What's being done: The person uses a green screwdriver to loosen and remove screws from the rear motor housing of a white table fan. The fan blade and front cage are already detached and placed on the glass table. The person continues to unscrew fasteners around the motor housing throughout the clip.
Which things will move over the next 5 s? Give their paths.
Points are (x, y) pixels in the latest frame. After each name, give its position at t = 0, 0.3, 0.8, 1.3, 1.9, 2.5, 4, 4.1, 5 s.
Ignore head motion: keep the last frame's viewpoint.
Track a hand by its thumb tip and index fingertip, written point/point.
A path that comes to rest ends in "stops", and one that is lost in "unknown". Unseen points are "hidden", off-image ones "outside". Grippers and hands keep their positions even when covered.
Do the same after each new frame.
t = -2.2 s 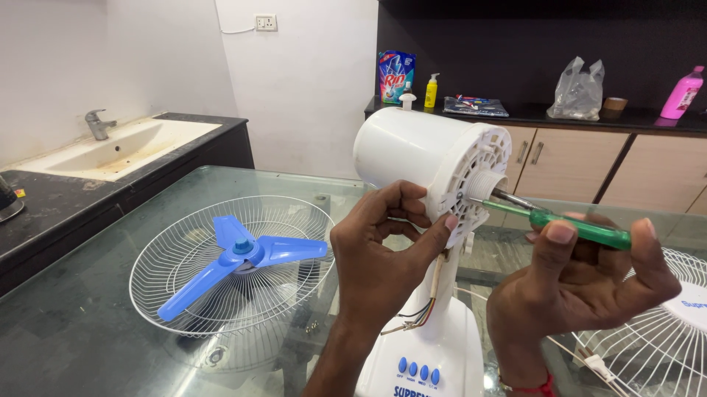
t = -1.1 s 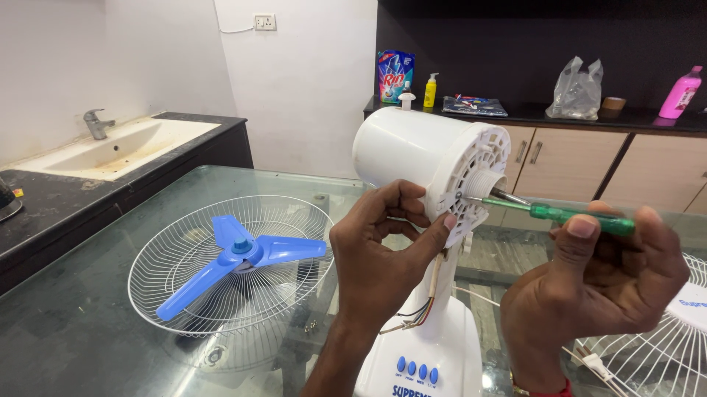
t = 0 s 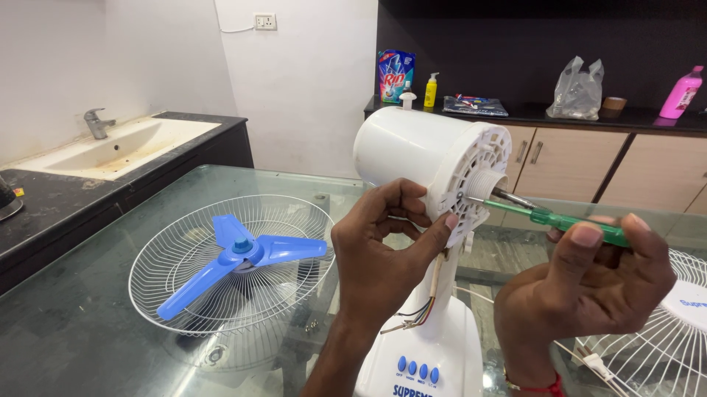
right hand: (581, 227)/(625, 228) (577, 228)/(630, 226) (566, 230)/(626, 230) (564, 234)/(634, 228) (563, 234)/(634, 230) (562, 234)/(636, 232) (568, 238)/(636, 228) (569, 236)/(632, 231) (565, 231)/(635, 224)

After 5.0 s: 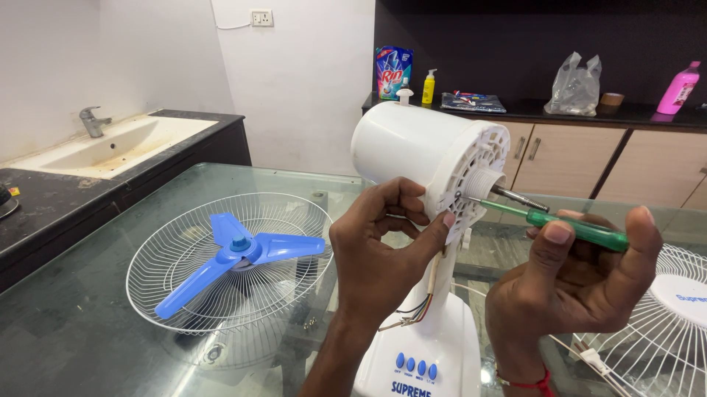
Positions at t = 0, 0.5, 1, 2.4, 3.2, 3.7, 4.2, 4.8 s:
left hand: (445, 219)/(422, 190) (446, 220)/(422, 192) (444, 217)/(431, 189) (474, 244)/(451, 198) (472, 244)/(451, 199) (473, 244)/(452, 197) (473, 244)/(452, 197) (480, 252)/(452, 196)
right hand: (561, 227)/(630, 221) (563, 229)/(632, 223) (555, 233)/(626, 230) (558, 235)/(622, 233) (555, 232)/(625, 230) (560, 231)/(628, 228) (559, 228)/(630, 221) (561, 233)/(631, 227)

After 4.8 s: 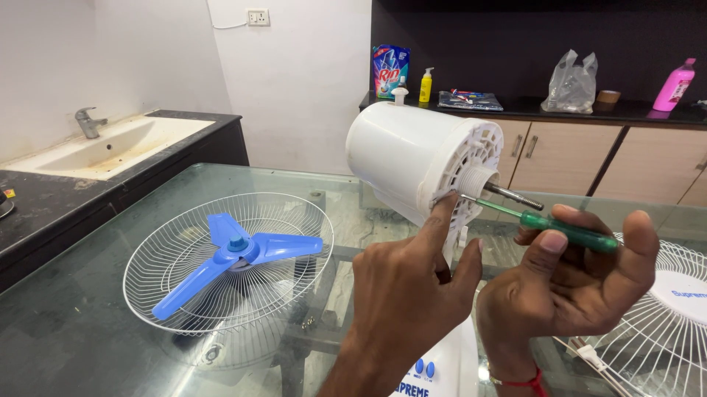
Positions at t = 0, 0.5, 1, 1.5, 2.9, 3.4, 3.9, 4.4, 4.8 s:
green screwdriver: (538, 222) (537, 227) (536, 228) (538, 222) (545, 212) (543, 215) (543, 208) stops
left hand: (478, 249)/(449, 194) (479, 245)/(451, 192) (499, 256)/(450, 190) (505, 259)/(452, 195) (523, 266)/(457, 204) (518, 263)/(455, 204) (510, 261)/(455, 200) stops
right hand: (558, 230)/(628, 224) (557, 229)/(620, 228) (557, 235)/(616, 227) (553, 226)/(630, 219) (561, 218)/(642, 206) (568, 216)/(626, 200) (570, 205)/(632, 187) (569, 208)/(622, 191) (558, 210)/(627, 197)

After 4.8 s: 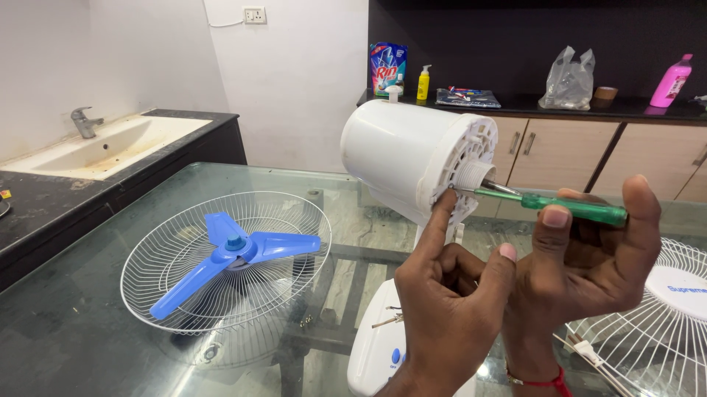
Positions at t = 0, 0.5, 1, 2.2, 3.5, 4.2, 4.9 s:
green screwdriver: (540, 203) (542, 201) (541, 203) (540, 206) (524, 239) (489, 237) (495, 243)
left hand: (505, 255)/(453, 196) (503, 253)/(454, 196) (504, 254)/(453, 194) (498, 250)/(453, 196) (482, 247)/(458, 197) (431, 208)/(407, 173) (432, 211)/(411, 176)
right hand: (555, 206)/(624, 192) (560, 209)/(626, 191) (558, 205)/(626, 187) (563, 209)/(618, 185) (491, 203)/(497, 186) (452, 201)/(468, 179) (460, 206)/(478, 192)

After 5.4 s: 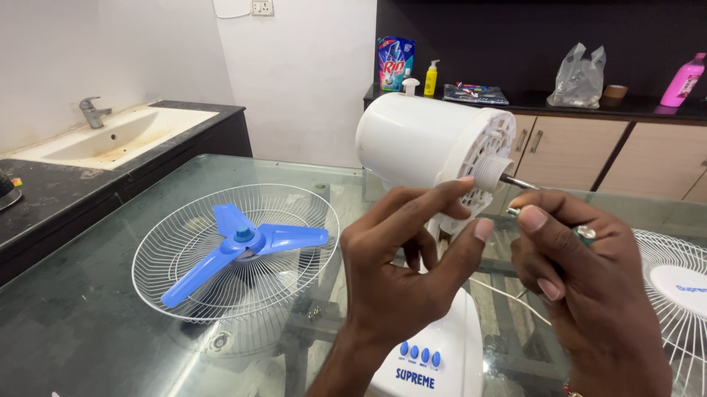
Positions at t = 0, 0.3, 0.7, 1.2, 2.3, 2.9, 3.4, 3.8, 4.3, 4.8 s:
green screwdriver: (581, 234) (552, 238) (522, 257) (533, 256) (537, 261) (535, 261) (564, 251) (594, 246) (630, 224) (576, 249)
white table fan body with motor housing: (436, 154) (436, 154) (436, 154) (436, 154) (436, 154) (436, 154) (436, 154) (436, 154) (437, 162) (448, 170)
small metal screw: (513, 211) (488, 211) hidden hidden hidden hidden hidden hidden hidden hidden
left hand: (481, 228)/(465, 179) (480, 231)/(477, 209) (414, 227)/(406, 220) (294, 283)/(297, 280) (309, 291)/(310, 289) (312, 293)/(313, 290) (315, 271)/(318, 266) (376, 255)/(363, 226) (440, 260)/(402, 170) (447, 265)/(394, 175)
right hand: (529, 208)/(511, 210) (508, 215)/(483, 231) (458, 231)/(465, 218) (458, 231)/(474, 224) (464, 235)/(478, 228) (462, 233)/(476, 227) (482, 225)/(506, 217) (554, 206)/(568, 208) (560, 190)/(567, 204) (504, 223)/(509, 229)

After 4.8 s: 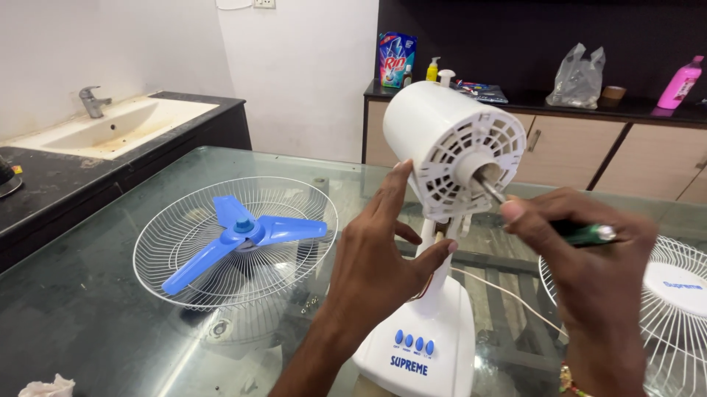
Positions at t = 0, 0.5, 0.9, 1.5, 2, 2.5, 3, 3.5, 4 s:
green screwdriver: (580, 235) (552, 232) (624, 195) (650, 182) (636, 170) (582, 175) (606, 176) (621, 191) (597, 223)
white table fan body with motor housing: (455, 158) (474, 148) stops
left hand: (453, 250)/(402, 161) (459, 222)/(404, 141) (483, 206)/(445, 145) (465, 205)/(419, 129) (475, 213)/(417, 122) (479, 215)/(415, 125) (471, 210)/(410, 127) (469, 211)/(413, 130) (469, 209)/(416, 134)
right hand: (510, 209)/(515, 215) (487, 215)/(490, 197) (635, 177)/(630, 160) (697, 188)/(684, 154) (619, 164)/(669, 147) (597, 175)/(629, 159) (600, 170)/(664, 161) (600, 188)/(654, 179) (571, 216)/(610, 212)

